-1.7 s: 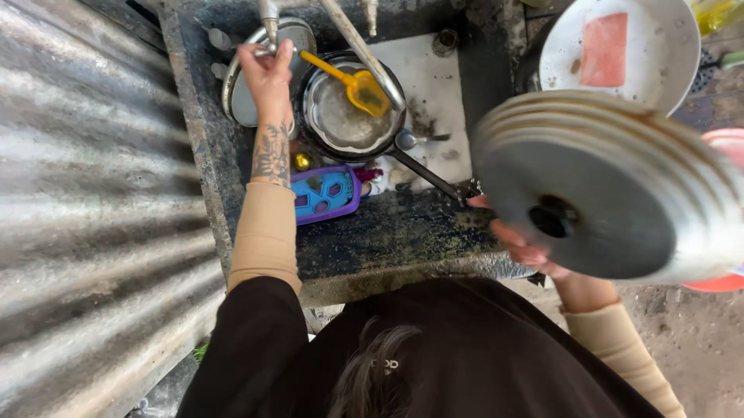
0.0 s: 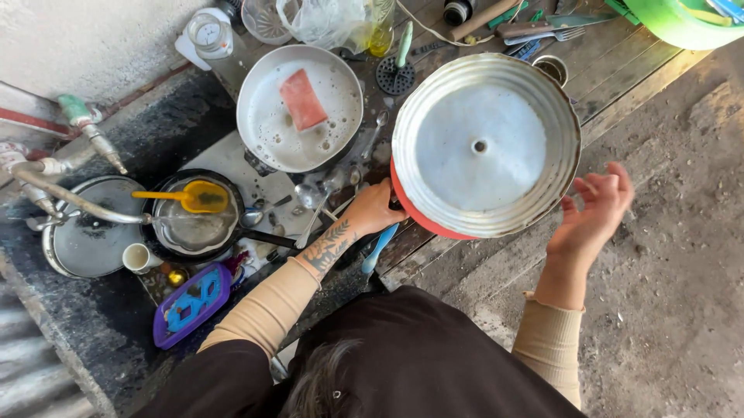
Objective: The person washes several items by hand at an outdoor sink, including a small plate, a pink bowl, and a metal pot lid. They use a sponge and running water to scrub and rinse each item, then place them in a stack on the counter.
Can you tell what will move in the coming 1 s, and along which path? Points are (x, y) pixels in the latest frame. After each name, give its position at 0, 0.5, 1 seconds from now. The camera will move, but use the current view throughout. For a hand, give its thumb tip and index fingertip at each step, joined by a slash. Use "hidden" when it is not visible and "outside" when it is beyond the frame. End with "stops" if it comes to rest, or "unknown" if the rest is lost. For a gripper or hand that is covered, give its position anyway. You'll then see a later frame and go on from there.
ridged metal pot lid: (484, 146) (476, 145) (467, 173)
left hand: (408, 213)/(394, 190) (423, 206)/(399, 185) (391, 210)/(389, 183)

